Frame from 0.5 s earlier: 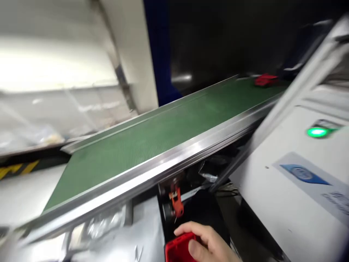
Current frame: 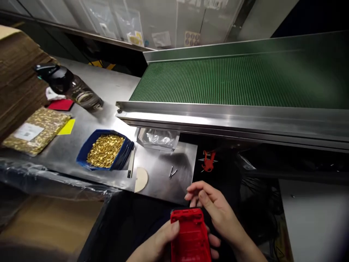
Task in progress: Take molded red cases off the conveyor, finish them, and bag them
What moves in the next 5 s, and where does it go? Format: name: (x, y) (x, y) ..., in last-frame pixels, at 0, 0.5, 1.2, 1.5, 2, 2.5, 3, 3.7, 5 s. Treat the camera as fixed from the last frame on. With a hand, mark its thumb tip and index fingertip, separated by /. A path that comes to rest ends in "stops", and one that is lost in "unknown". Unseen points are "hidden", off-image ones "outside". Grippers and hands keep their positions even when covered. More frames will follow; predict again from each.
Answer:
red and black molded case: (190, 240) (218, 258) (220, 259) (206, 258) (195, 261) (195, 256) (200, 243) (198, 246) (202, 246)
metal nail clipper: (172, 173) (172, 173) (172, 173) (172, 173) (172, 173) (174, 170) (205, 205) (195, 224) (203, 214)
left hand: (179, 225)/(209, 230) (203, 235)/(231, 250) (206, 234)/(229, 254) (193, 228)/(219, 254) (183, 229)/(209, 248) (175, 224)/(203, 229) (196, 242)/(193, 205) (201, 249)/(198, 209) (190, 228)/(198, 215)
right hand: (200, 192)/(187, 194) (213, 202)/(209, 217) (217, 211)/(206, 216) (223, 206)/(217, 202) (214, 197)/(203, 204) (176, 176)/(174, 172) (207, 208)/(203, 204) (199, 233)/(193, 225) (205, 221)/(200, 210)

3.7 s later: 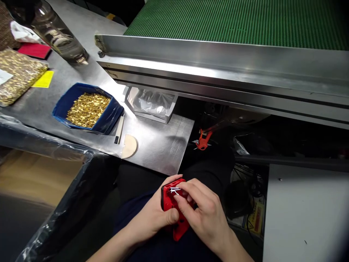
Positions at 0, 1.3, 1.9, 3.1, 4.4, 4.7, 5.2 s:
red and black molded case: (174, 207) (178, 209) (176, 215) (173, 211) (176, 207) (177, 209) (170, 213)
metal nail clipper: (176, 190) (185, 180) (176, 189) (164, 143) stops
left hand: (177, 211)/(182, 178) (170, 192)/(182, 184) (167, 195)/(183, 192) (175, 209)/(178, 181) (168, 186)/(181, 178) (164, 177)/(179, 176) (153, 201)/(160, 216)
right hand: (179, 198)/(174, 190) (187, 187)/(184, 177) (181, 196)/(176, 188) (167, 148)/(169, 139) (184, 225)/(184, 232) (184, 231)/(182, 236) (184, 237)/(173, 231)

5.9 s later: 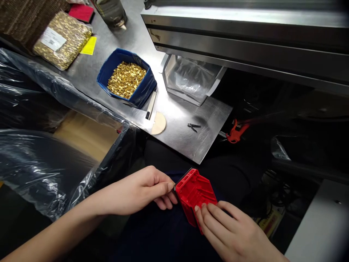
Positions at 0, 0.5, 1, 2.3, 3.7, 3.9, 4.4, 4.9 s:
red and black molded case: (196, 196) (195, 195) (195, 195) (210, 182) (198, 179) (205, 175) (205, 180) (200, 180)
left hand: (179, 186)/(179, 207) (178, 186)/(177, 206) (178, 184)/(176, 204) (215, 194)/(220, 178) (196, 156)/(208, 159) (201, 168)/(209, 153) (209, 176)/(215, 173) (200, 158)/(207, 163)
right hand: (210, 225)/(196, 214) (208, 224)/(196, 215) (208, 222)/(195, 213) (208, 200)/(202, 200) (197, 196)/(197, 197) (204, 191)/(199, 187) (201, 189)/(197, 186) (244, 165)/(240, 152)

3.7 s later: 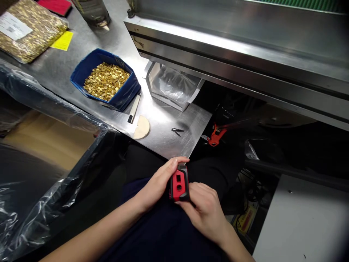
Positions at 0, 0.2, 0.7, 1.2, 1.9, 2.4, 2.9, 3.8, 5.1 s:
red and black molded case: (179, 183) (185, 178) (185, 183) (181, 184) (194, 173) (140, 178) (144, 182) (147, 180) (149, 167)
cream half-round buffing pad: (142, 127) (142, 127) (142, 127) (142, 127) (142, 127) (142, 127) (148, 141) (168, 181) (174, 170)
left hand: (177, 160)/(188, 163) (181, 172)/(189, 157) (188, 179)/(194, 176) (182, 162)/(188, 166) (184, 186)/(180, 154) (127, 157)/(148, 157) (136, 161)/(152, 163) (141, 157)/(156, 162) (128, 149)/(155, 150)
right hand: (178, 200)/(178, 201) (184, 194)/(179, 192) (181, 193)/(177, 190) (221, 167)/(217, 155) (206, 168)/(196, 171) (163, 147)/(159, 149) (152, 146)/(147, 137) (166, 186)/(165, 182) (159, 185)/(166, 168)

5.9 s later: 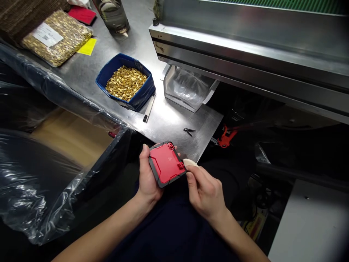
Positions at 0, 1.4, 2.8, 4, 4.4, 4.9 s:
red and black molded case: (166, 164) (174, 196) (171, 194) stops
cream half-round buffing pad: (190, 164) (177, 205) (185, 194) (180, 197) (184, 195) (183, 194)
left hand: (147, 145)/(170, 147) (175, 166)/(183, 174) stops
right hand: (190, 175)/(186, 165) (187, 213)/(189, 215) (188, 198)/(191, 203) (186, 205)/(190, 208) (185, 202)/(190, 207) (185, 202)/(190, 207)

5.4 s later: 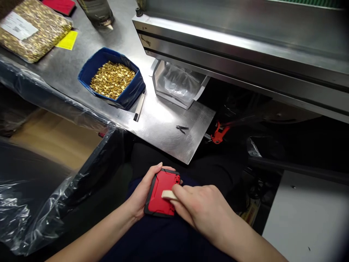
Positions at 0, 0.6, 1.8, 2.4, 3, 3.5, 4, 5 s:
red and black molded case: (162, 193) (151, 180) (161, 175) (165, 170) (166, 180) (157, 167) (184, 154) (182, 151)
cream half-round buffing pad: (170, 195) (162, 128) stops
orange air blow gun: (220, 132) (220, 132) (192, 181) (200, 187) (212, 170) (223, 151) (213, 131) (216, 132)
left hand: (163, 164)/(174, 171) (146, 158)/(158, 160) (154, 158)/(163, 156) (174, 184)/(169, 152) (171, 200)/(176, 151) (156, 152)/(166, 149) (189, 142)/(183, 140) (182, 87)/(179, 89)
right hand: (177, 203)/(181, 205) (173, 130)/(175, 124) (205, 185)/(205, 182) (213, 192)/(218, 194) (218, 181)/(227, 183) (228, 148)/(220, 142) (220, 134)/(216, 124) (236, 150)/(236, 149)

